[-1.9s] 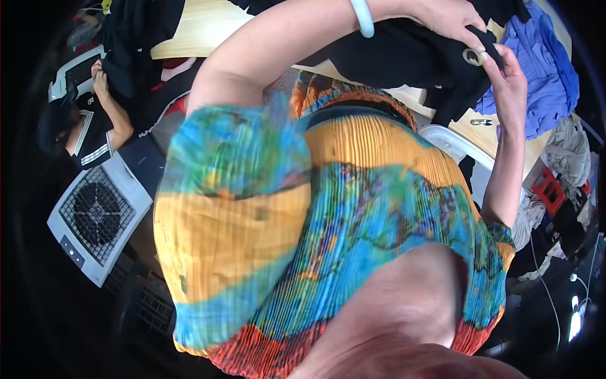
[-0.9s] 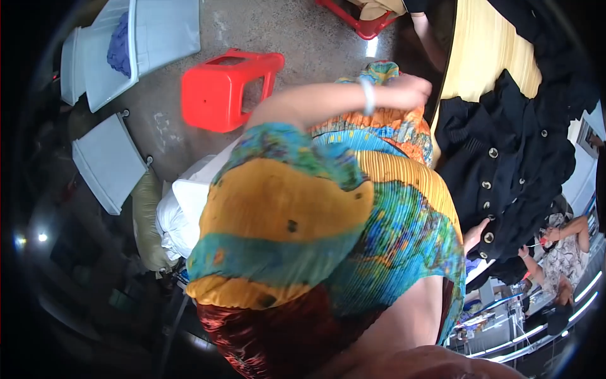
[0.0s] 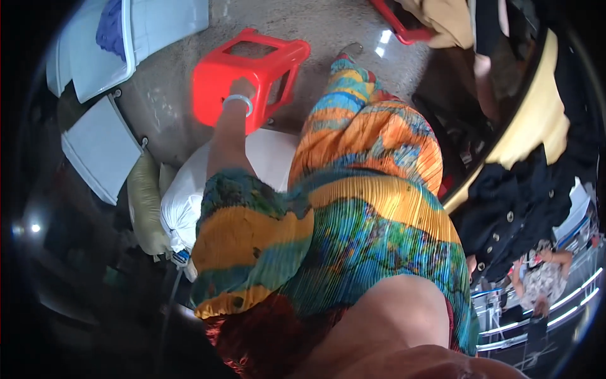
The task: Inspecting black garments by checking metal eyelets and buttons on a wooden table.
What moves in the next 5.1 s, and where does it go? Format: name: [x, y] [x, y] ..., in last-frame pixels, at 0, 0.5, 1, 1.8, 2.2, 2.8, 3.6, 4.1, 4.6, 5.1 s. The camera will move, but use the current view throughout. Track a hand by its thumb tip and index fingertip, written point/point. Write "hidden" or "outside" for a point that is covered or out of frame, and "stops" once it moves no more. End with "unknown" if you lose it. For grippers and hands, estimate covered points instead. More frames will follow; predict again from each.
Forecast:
red plastic stool: [246, 80] [249, 77] [262, 79] [289, 75] [305, 67] [341, 71] hidden hidden hidden hidden
black cardigan with metal buttons: [502, 213] [495, 227] [482, 236] [468, 232] [468, 231] [460, 215] [461, 199] [485, 210] [494, 200] [494, 200]
left hand: [251, 86]/[246, 86] [266, 81]/[254, 71] [271, 86]/[258, 75] [296, 119]/[296, 112] [307, 87]/[310, 76] [353, 97]/[352, 91] [346, 57]/[337, 66] [414, 61]/[406, 58] [433, 104]/[434, 98] [423, 110]/[429, 99]
right hand: [471, 249]/[476, 255] [469, 266]/[477, 269] [455, 263]/[462, 264] [421, 272]/[429, 268] [416, 274]/[421, 272] [407, 269]/[412, 269] [399, 241]/[401, 244] [436, 240]/[435, 241] [338, 327]/[337, 324] [365, 283]/[364, 282]

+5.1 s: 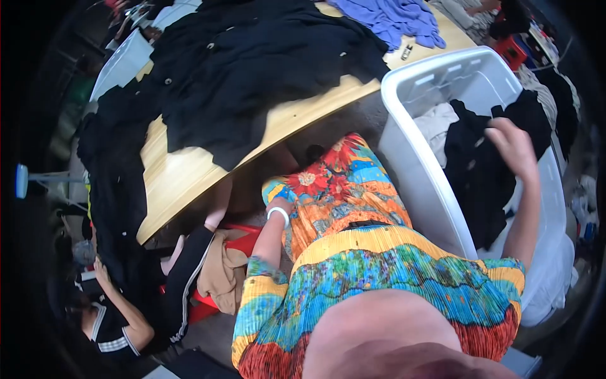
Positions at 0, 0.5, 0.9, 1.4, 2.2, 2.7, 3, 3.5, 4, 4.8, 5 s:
left hand: [295, 204]/[284, 205] [301, 219]/[299, 222] [290, 220]/[286, 220] [318, 236]/[315, 233] [278, 217]/[267, 213] [279, 215]/[269, 210] [285, 208]/[277, 203] [284, 219]/[278, 218] [277, 189]/[271, 188] [227, 136]/[203, 137] [204, 133]/[192, 134]
right hand: [494, 132]/[495, 128] [346, 178]/[345, 169] [354, 165]/[355, 163] [315, 207]/[318, 214] [332, 234]/[333, 233] [344, 238]/[343, 236] [348, 239]/[348, 235] [351, 224]/[356, 222] [316, 184]/[322, 186] [292, 37]/[288, 25] [305, 3]/outside

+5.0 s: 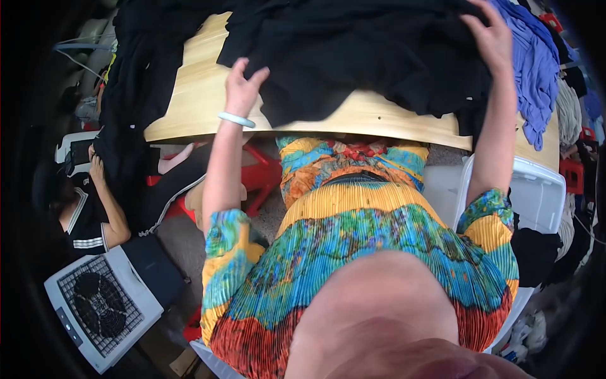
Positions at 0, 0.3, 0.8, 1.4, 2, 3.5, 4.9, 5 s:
black cardigan with metal buttons: [360, 57] [390, 52] [365, 67] [389, 63] [377, 61] [376, 68] [374, 54] [372, 49]
left hand: [268, 68]/[253, 59] [265, 45]/[253, 35] [275, 45]/[269, 43] outside [360, 62]/[359, 69] [357, 34]/[355, 48] [347, 14]/[345, 25] [357, 23]/[351, 32]

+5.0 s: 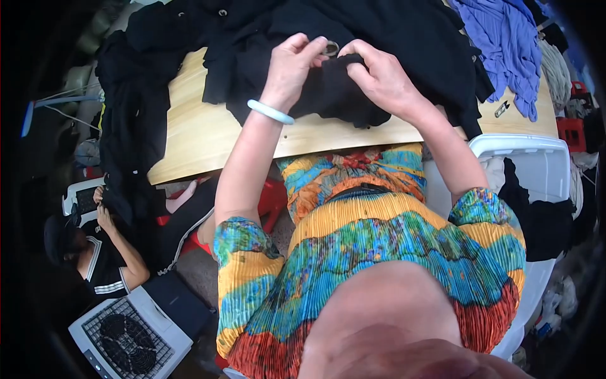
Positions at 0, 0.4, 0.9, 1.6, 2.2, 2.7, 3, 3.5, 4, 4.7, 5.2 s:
black cardigan with metal buttons: [346, 62] [350, 61] [330, 62] [341, 63] [346, 68] [339, 68] [324, 32] [397, 25] [321, 38] [338, 78] [355, 82]
left hand: [324, 40]/[320, 50] [327, 52]/[325, 66] [341, 97]/[329, 86] [324, 92]/[324, 85] [313, 83]/[307, 73] outside unknown
right hand: [352, 68]/[346, 57] [345, 61]/[349, 45] [348, 88]/[349, 73] [340, 88]/[333, 82] [333, 70]/[333, 72] [330, 19]/[323, 20] [379, 79]/[372, 73] unknown

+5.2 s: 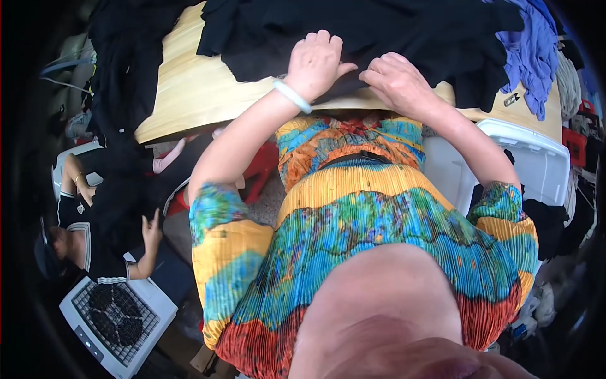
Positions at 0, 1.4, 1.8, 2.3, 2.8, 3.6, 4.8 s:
black cardigan with metal buttons: [365, 43] [372, 35] [358, 20] [352, 18] [349, 27] [351, 23] [355, 25]
left hand: [345, 59]/[332, 51] [324, 49]/[317, 46] [294, 14]/[296, 12] [319, 7]/[304, 2] [321, 31]/[304, 20] [328, 3]/[299, 5] [349, 29]/[334, 23]
right hand: [373, 82]/[375, 82] outside [386, 21]/[381, 5] outside [350, 61]/[351, 52] [373, 48]/[362, 30] [369, 34]/[359, 17]

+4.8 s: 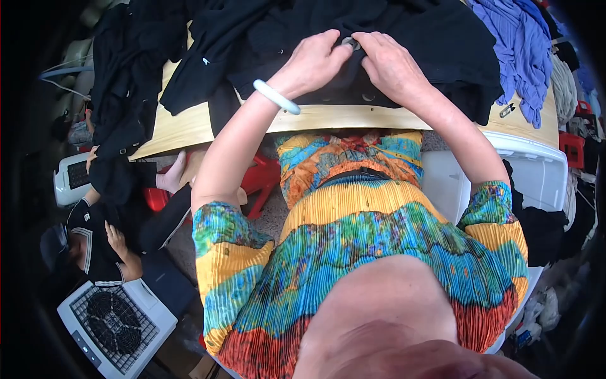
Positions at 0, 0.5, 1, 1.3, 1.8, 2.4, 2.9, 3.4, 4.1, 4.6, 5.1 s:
black cardigan with metal buttons: [355, 45] [373, 40] [371, 40] [377, 41] [368, 52] [373, 35] [369, 36] [345, 65] [347, 64] [349, 58] [352, 58]
left hand: [350, 50]/[335, 44] [337, 62]/[336, 55] [333, 67]/[339, 56] [336, 68]/[341, 62] [337, 67]/[342, 53] [272, 53]/[273, 37] [261, 81]/[259, 62] [311, 57]/[298, 41] [327, 46]/[313, 39] [333, 48]/[320, 42] [339, 57]/[330, 46]
right hand: [368, 55]/[358, 38] [361, 64]/[358, 59] [354, 73]/[351, 74] [354, 68]/[354, 73] [352, 80]/[350, 75] [440, 35]/[445, 14] unknown

